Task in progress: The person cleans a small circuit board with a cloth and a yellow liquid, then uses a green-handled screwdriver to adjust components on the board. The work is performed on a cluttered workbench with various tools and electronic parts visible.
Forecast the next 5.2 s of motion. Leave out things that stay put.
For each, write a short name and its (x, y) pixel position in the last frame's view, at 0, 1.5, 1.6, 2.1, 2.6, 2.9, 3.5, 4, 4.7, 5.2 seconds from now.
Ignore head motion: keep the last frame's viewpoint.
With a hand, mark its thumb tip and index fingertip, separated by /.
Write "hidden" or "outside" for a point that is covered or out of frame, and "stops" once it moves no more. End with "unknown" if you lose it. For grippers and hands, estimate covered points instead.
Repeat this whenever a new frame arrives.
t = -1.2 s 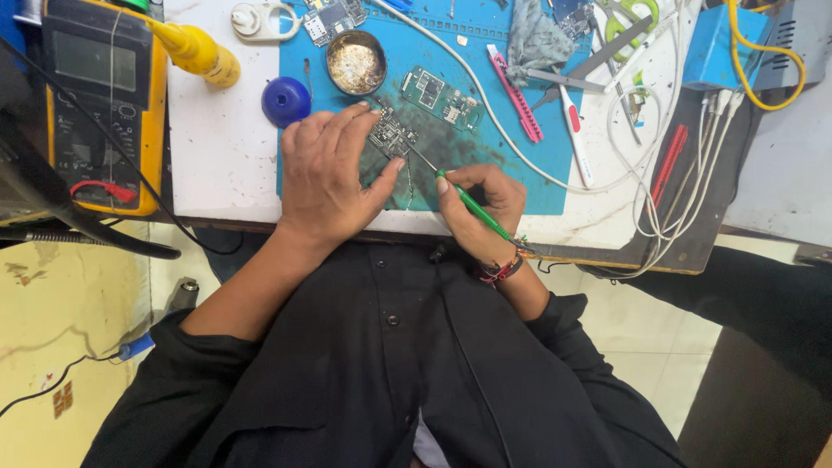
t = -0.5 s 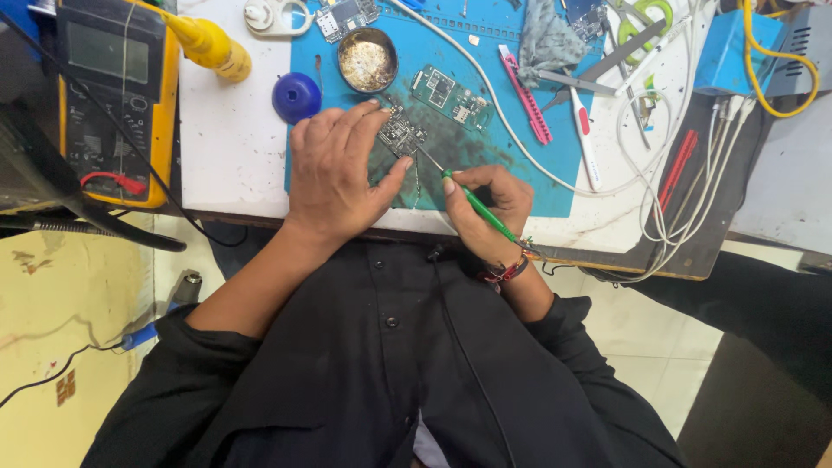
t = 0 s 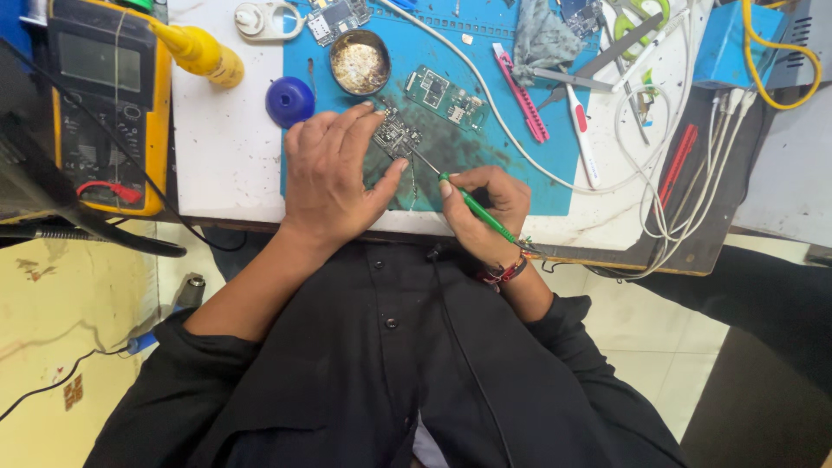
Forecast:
small dark circuit board: (395, 134) (394, 138) (394, 139) (396, 143) (404, 139) (397, 129) (391, 122) (395, 115) stops
green-handled pointed tool: (468, 200) (469, 203) (468, 203) (478, 201) (477, 200) (471, 197) (462, 188) stops
left hand: (400, 165)/(378, 114) (401, 167)/(380, 118) (402, 168)/(379, 119) (403, 169)/(382, 123) (388, 164)/(392, 125) (394, 161)/(385, 117) (383, 156)/(378, 113) (374, 146)/(382, 115) stops

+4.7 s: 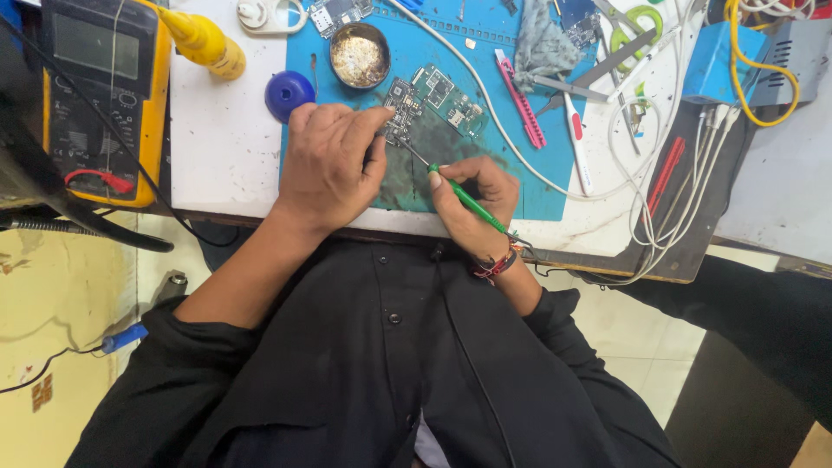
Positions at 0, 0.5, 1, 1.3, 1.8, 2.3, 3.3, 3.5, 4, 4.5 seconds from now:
small dark circuit board: (400, 110) (401, 110) (400, 109) (401, 109) (401, 108) (401, 110) (395, 150) (401, 148) (397, 138) (397, 133)
green-handled pointed tool: (458, 191) (458, 189) (456, 189) (456, 188) (456, 188) (457, 191) (474, 194) (465, 196) (447, 188) (445, 183)
left hand: (380, 142)/(388, 112) (380, 143)/(389, 113) (380, 139)/(389, 112) (380, 139)/(389, 112) (380, 139)/(389, 112) (382, 143)/(388, 114) (388, 176)/(374, 128) (386, 160)/(385, 116) (383, 147)/(376, 102) (379, 144)/(376, 99)
right hand: (438, 173)/(447, 171) (437, 173)/(446, 171) (437, 172)/(446, 170) (437, 171)/(447, 170) (438, 172)/(448, 171) (440, 174)/(448, 175) (456, 176)/(466, 172) (447, 179)/(456, 176) (430, 174)/(439, 169) (428, 171)/(437, 168)

